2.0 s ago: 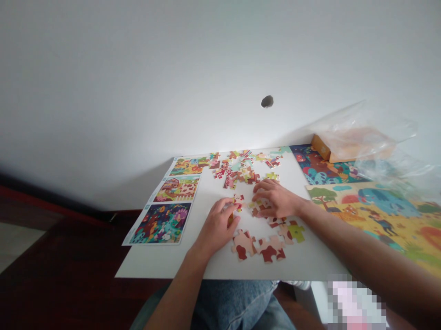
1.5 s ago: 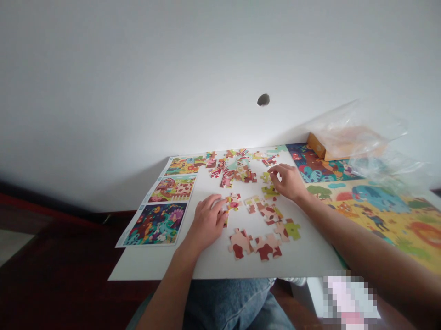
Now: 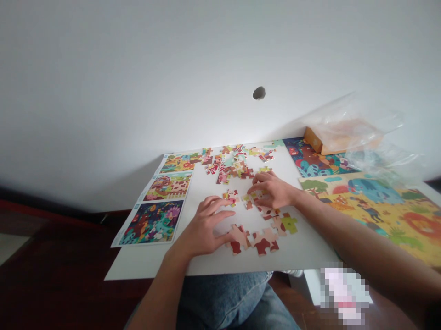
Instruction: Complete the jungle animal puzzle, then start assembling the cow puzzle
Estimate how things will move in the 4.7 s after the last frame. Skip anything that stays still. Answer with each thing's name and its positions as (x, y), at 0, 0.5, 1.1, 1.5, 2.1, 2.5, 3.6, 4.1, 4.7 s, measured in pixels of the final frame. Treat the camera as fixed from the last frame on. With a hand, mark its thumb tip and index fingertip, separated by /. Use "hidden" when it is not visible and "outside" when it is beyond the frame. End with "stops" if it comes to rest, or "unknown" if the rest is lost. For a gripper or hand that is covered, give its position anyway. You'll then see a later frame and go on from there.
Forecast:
pink puzzle piece with yellow edge: hidden hidden (208, 211) (207, 208) (209, 209) (204, 211) (218, 210) (219, 211) (221, 212)
pink puzzle piece with one large brown spot: (238, 238) (235, 236) (229, 233) (229, 233) (229, 233) (229, 233) (229, 233) (231, 234) (224, 238)
pink puzzle piece with brown patches: (265, 240) (265, 240) (265, 240) (265, 240) (265, 240) (265, 240) (265, 240) (266, 241) (256, 215)
green and pink puzzle piece: (285, 224) (289, 227) (296, 236) stops
brown-spotted puzzle piece with green edge: (269, 211) (273, 212) (281, 214) stops
pale green puzzle piece with brown spots: (250, 199) (252, 200) (264, 197) (264, 202) (263, 196) (264, 196) hidden hidden hidden
left hand: (234, 236)/(235, 215) (231, 241)/(233, 205) (196, 210)/(207, 198) (201, 208)/(208, 196) (204, 207)/(210, 203) (191, 204)/(204, 196) (214, 215)/(224, 213) (237, 223)/(238, 202) (227, 230)/(230, 200)
right hand: (257, 203)/(249, 195) (261, 201)/(254, 196) (260, 199)/(261, 199) (260, 223)/(241, 199) (261, 203)/(258, 201) (260, 201)/(255, 198) (254, 211)/(240, 199) (262, 237)/(236, 199) (257, 212)/(247, 195)

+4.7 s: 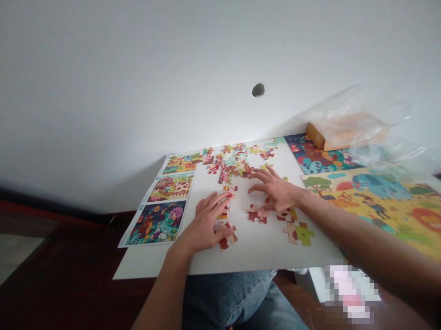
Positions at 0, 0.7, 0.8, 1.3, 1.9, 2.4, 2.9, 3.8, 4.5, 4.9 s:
pink puzzle piece with brown patches: (258, 214) (255, 190) (255, 190) (255, 192) (255, 194) (255, 194) (254, 196) (252, 198) stops
puzzle piece with pink flower: (230, 191) (242, 199) (243, 200) (243, 202) (242, 202) (239, 203) (239, 202) (238, 201) stops
left hand: (230, 229)/(232, 199) (240, 229)/(247, 212) (240, 230)/(248, 213) (240, 231)/(248, 214) (240, 230)/(247, 213) (239, 227)/(245, 214) (235, 227)/(245, 213) (234, 228)/(244, 213) (241, 223)/(247, 211) (247, 224)/(251, 211)
right hand: (260, 211)/(249, 193) (256, 190)/(256, 181) (256, 190)/(256, 182) (256, 189)/(258, 184) (259, 191)/(263, 187) (255, 191)/(263, 188) (255, 202)/(253, 190) (254, 203)/(249, 194) (252, 204)/(246, 200) (252, 199)/(247, 196)

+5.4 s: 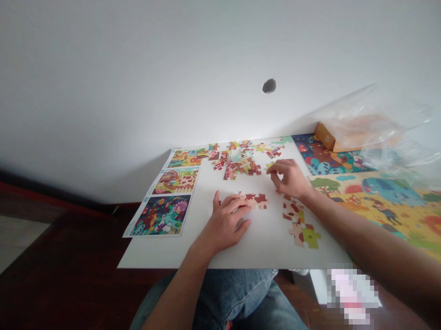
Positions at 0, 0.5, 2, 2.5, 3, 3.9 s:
pink puzzle piece with one large brown spot: hidden hidden (218, 242) (219, 241) (218, 238) (213, 233)
pink puzzle piece with brown patches: (257, 201) (257, 201) (247, 194) stops
puzzle piece with pink flower: (242, 197) (242, 197) (231, 193) (232, 192) (234, 196) (234, 196)
pale green puzzle piece with brown spots: hidden (285, 191) (268, 192) (267, 191) (271, 187) (273, 185)
left hand: (249, 221)/(253, 212) (249, 221)/(253, 212) (239, 216)/(245, 203) (239, 216)/(244, 203) (229, 215)/(238, 201) (216, 222)/(217, 201)
right hand: (274, 175)/(268, 176) (302, 167)/(296, 164) (267, 197)/(263, 188) (264, 200)/(263, 189) (267, 195)/(266, 184) (270, 192)/(267, 182)

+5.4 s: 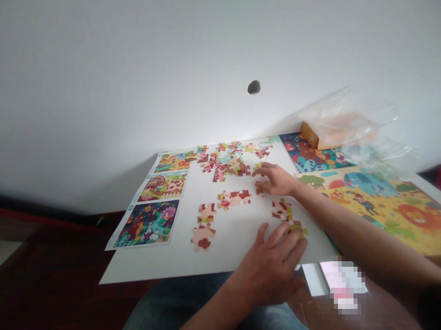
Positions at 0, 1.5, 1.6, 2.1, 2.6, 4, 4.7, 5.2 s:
green and pink puzzle piece: (296, 230) (246, 221) (246, 221) (246, 217) (248, 222) (245, 228) (249, 227) (249, 228)
brown-spotted puzzle piece with green edge: (282, 210) (282, 210) (282, 210) (282, 210) (282, 210) (280, 210) (264, 197) (263, 197)
left hand: (305, 280)/(305, 242) (244, 227)/(248, 221) (244, 227)/(249, 221) (243, 221)/(248, 215) (244, 227)/(251, 221) (245, 234)/(249, 206) (249, 234)/(250, 205) (250, 234)/(250, 205)
right hand: (258, 184)/(253, 178) (255, 196)/(244, 193) (255, 196)/(244, 192) (255, 196)/(244, 192) (255, 196)/(244, 193) (274, 201)/(259, 179) (261, 207)/(262, 195) (259, 206)/(260, 195)

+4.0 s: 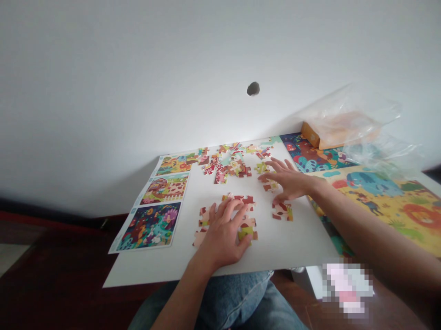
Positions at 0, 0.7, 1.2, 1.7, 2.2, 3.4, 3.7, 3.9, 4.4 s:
pink puzzle piece with yellow edge: (205, 216) (205, 216) (205, 216) (205, 216) (205, 216) (205, 212) (204, 208) stops
brown-spotted puzzle piece with green edge: (282, 211) (265, 198) (264, 198) stops
left hand: (246, 236)/(250, 208) (251, 236)/(251, 207) (251, 236)/(251, 207) (251, 236)/(251, 207) (252, 235)/(249, 205) (204, 217)/(211, 203) (209, 215)/(210, 202) (210, 212)/(207, 204) (208, 211)/(206, 200)
right hand: (275, 202)/(260, 181) (262, 208)/(263, 196) (260, 207)/(261, 197) (258, 208)/(261, 198) (258, 198)/(257, 192) (265, 177)/(261, 177) (264, 178)/(261, 178) (258, 190)/(252, 187) (257, 204)/(247, 200)

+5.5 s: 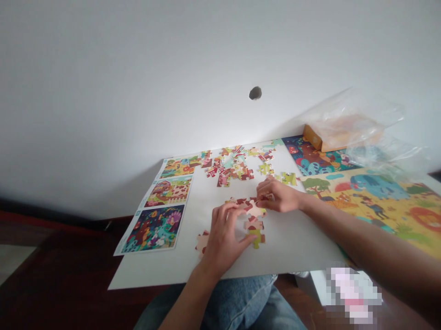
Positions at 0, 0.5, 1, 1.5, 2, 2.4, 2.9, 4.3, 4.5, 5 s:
pink puzzle piece with yellow edge: (256, 210) (264, 211) (271, 222) (273, 220) (271, 218) (271, 217) (272, 217) (268, 219) stops
green and pink puzzle piece: (256, 233) (254, 234) (244, 237) hidden hidden hidden hidden (247, 230) stops
left hand: (253, 233)/(247, 212) (260, 240)/(252, 223) (251, 237)/(249, 219) (266, 244)/(272, 227) (265, 240)/(270, 225) (267, 241)/(269, 224) (268, 241)/(273, 222) (241, 242)/(253, 238) (243, 244)/(254, 241) (246, 240)/(253, 234)
right hand: (258, 206)/(263, 209) (269, 203)/(279, 204) (275, 212)/(288, 210) (272, 203)/(281, 201) stops

